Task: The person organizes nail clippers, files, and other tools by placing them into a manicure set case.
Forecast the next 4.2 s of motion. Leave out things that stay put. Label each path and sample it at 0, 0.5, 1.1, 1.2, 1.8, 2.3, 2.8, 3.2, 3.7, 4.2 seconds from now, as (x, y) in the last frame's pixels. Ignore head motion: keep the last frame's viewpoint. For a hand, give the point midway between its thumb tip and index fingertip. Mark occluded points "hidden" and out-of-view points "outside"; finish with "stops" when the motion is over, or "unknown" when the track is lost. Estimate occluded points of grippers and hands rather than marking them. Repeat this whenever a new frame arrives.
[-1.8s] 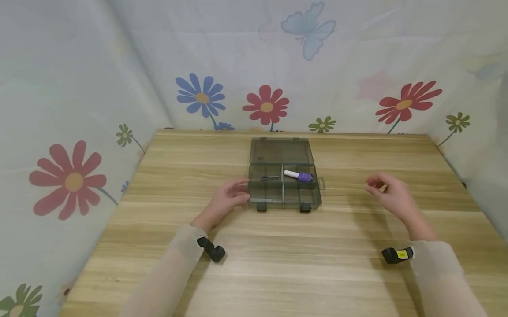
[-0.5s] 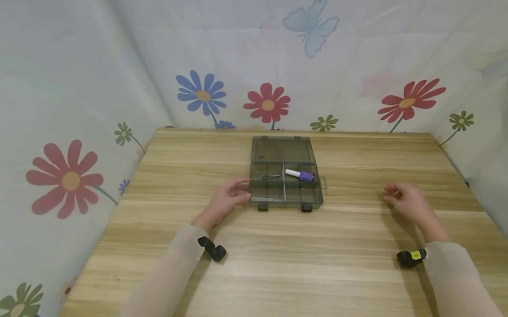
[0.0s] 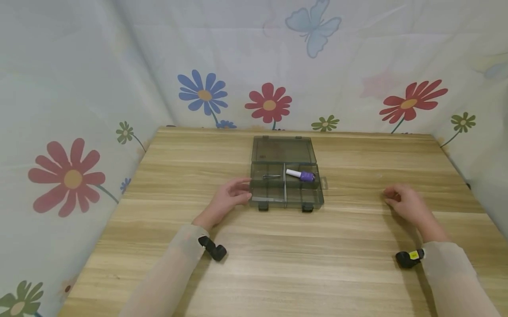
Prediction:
small clear artificial nail tip: (384, 197) (382, 196) (374, 186) (372, 184) (345, 179) (319, 179) (299, 188) (295, 191) (295, 198) (295, 198)
right hand: (376, 196) (373, 195) (367, 188) (364, 186) (339, 179) (313, 180) (294, 186) (288, 189) (292, 189) (300, 184)

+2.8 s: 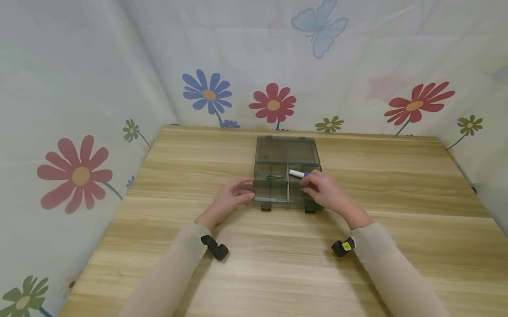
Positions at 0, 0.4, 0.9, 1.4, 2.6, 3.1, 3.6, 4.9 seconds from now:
small clear artificial nail tip: (302, 188) (298, 192) (298, 198) stops
right hand: (297, 187) (291, 190) (295, 189) (303, 185) (336, 178) (345, 177) (362, 175) (373, 177)

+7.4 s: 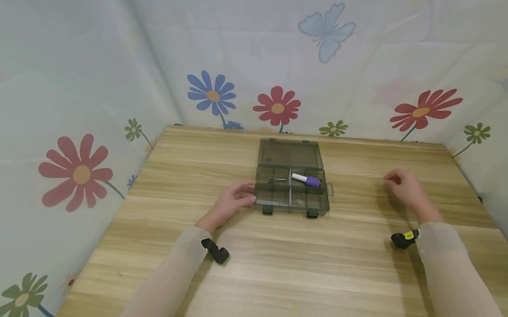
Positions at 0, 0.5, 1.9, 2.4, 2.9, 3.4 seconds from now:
small clear artificial nail tip: (384, 180) (380, 177) (335, 182) (322, 190) (316, 195) (311, 197)
right hand: (377, 179) (372, 175) (329, 182) (318, 189) (311, 194) (311, 195)

